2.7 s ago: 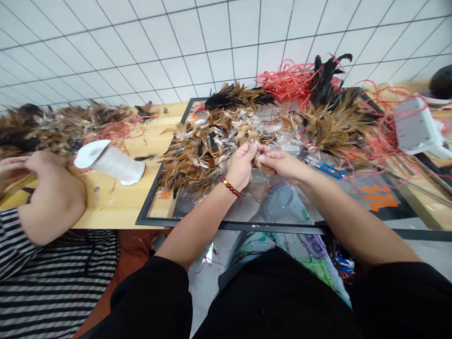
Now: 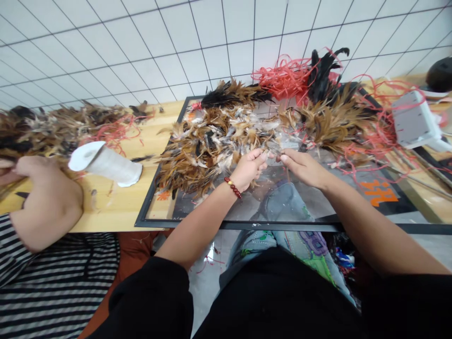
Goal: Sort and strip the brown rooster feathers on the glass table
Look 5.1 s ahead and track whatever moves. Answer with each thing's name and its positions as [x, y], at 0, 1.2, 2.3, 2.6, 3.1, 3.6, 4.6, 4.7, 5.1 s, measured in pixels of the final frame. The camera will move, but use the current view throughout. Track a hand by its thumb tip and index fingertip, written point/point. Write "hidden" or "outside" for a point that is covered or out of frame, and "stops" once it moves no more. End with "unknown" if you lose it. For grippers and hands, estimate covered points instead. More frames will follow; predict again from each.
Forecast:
blue thread snips: [278, 156] [275, 157] [273, 158] [283, 154] [279, 154] [278, 156] [305, 152] [306, 152] [313, 156]
small tuft of brown feathers: [263, 156] [265, 158] [265, 159] [264, 157] [267, 156] [266, 155] [256, 165] [258, 166] [261, 169]
left hand: [268, 154]/[272, 158] [269, 158]/[268, 164] [263, 160]/[267, 167] [259, 160]/[264, 160] [261, 162]/[264, 154] [261, 161]/[263, 154] [260, 154]/[265, 162] [262, 155]/[267, 162] [269, 158]/[272, 166]
right hand: [277, 156]/[277, 164] [275, 160]/[278, 166] [274, 159]/[277, 166] [281, 155]/[283, 157] [281, 155]/[285, 160] [275, 159]/[278, 159] [301, 154]/[306, 152] [299, 153]/[300, 145] [287, 155]/[275, 146]

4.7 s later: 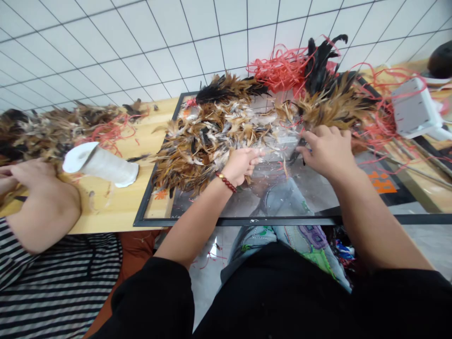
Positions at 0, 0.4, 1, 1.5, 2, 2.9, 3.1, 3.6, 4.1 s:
blue thread snips: [303, 146] [309, 149] [318, 154] stops
small tuft of brown feathers: [254, 162] [258, 164] [259, 167] [255, 163] [250, 159] [266, 158] [266, 157] [266, 159] [260, 157]
left hand: [258, 150]/[263, 157] [265, 154]/[268, 161] [273, 153]/[269, 164] [260, 148]/[268, 142] [258, 146]/[261, 151] [279, 142]/[275, 159] [277, 143]/[275, 159] [271, 152]/[271, 155] [269, 146]/[265, 164]
right hand: [296, 147]/[297, 139] [283, 149]/[271, 141] [276, 155]/[273, 159] [277, 148]/[275, 152] [271, 139]/[264, 137] [271, 142]/[268, 149] [271, 141]/[268, 149] [267, 145]/[263, 153] [301, 142]/[296, 139]

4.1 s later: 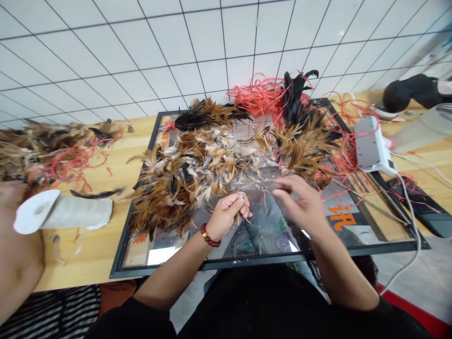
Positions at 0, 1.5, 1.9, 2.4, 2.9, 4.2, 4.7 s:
small tuft of brown feathers: [242, 205] [217, 199] [209, 195] [222, 202] [246, 201] [229, 191] [237, 199]
left hand: [249, 199]/[247, 209] [223, 187]/[222, 196] [213, 184]/[218, 193] [227, 190]/[228, 198] [243, 202]/[245, 214] [233, 190]/[232, 201] [235, 200]/[237, 210]
right hand: [278, 193]/[273, 188] [271, 145]/[279, 148] [257, 193]/[263, 197] [257, 208]/[254, 208] [252, 198]/[248, 201] [234, 189]/[233, 187] [230, 187]/[233, 193]

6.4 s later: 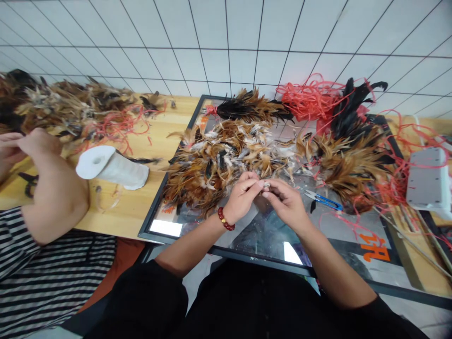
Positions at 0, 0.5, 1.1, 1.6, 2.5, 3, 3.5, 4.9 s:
small tuft of brown feathers: [266, 187] [269, 194] [274, 209] [272, 206] [271, 197] [268, 199] [271, 204] [270, 199]
left hand: [266, 181]/[265, 193] [274, 191]/[268, 194] [285, 211]/[277, 216] [278, 198]/[274, 210] [272, 195]/[271, 196] [267, 190]/[271, 193] [268, 196]/[276, 199] [272, 198]/[271, 203]
right hand: [265, 192]/[260, 183] [270, 187]/[272, 191] [268, 198]/[269, 200] [277, 197]/[270, 193] [274, 200]/[274, 201] [273, 199]/[271, 194] [272, 200]/[271, 198] [272, 193]/[273, 198]

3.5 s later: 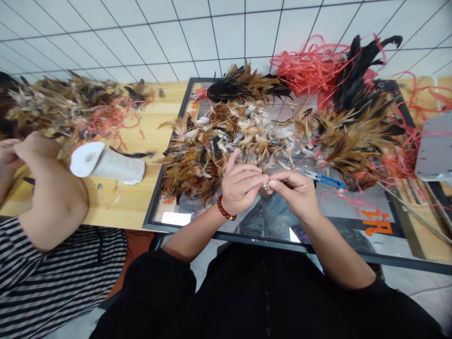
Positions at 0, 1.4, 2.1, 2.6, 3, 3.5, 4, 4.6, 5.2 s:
left hand: [263, 180]/[272, 182] [269, 182]/[268, 187] [272, 179]/[266, 178] [270, 184]/[266, 181] [262, 177]/[264, 178] [263, 177]/[264, 178] [264, 179]/[266, 180] [262, 178]/[265, 176] [261, 172]/[254, 165]
right hand: [267, 184]/[267, 181] [269, 177]/[270, 182] [273, 179]/[274, 184] [274, 182]/[262, 174] [269, 177]/[265, 172] [271, 178]/[268, 181] [269, 179]/[267, 183] [266, 180]/[268, 184] [277, 173]/[276, 172]

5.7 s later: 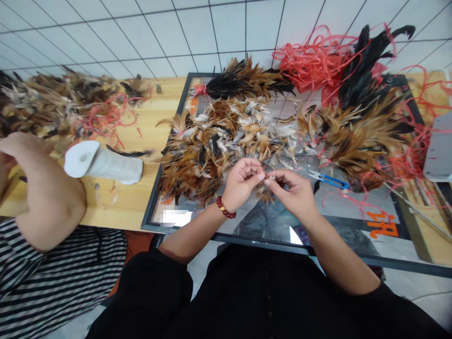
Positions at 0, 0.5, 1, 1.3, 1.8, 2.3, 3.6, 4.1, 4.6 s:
small tuft of brown feathers: [268, 184] [268, 179] [268, 180] [277, 177] [278, 184] [278, 182] [272, 182] [272, 183] [272, 185]
left hand: [268, 175]/[259, 167] [273, 180]/[266, 171] [266, 180]/[271, 177] [276, 187]/[282, 166] [279, 184]/[279, 184] [276, 180]/[276, 182] [272, 174]/[269, 180] [273, 178]/[274, 175] [277, 181]/[273, 186]
right hand: [265, 181]/[265, 179] [271, 175]/[274, 177] [278, 172]/[280, 174] [281, 172]/[281, 173] [279, 173]/[282, 174] [284, 170]/[286, 174] [279, 174]/[277, 170] [277, 172]/[277, 177] [271, 175]/[271, 178]

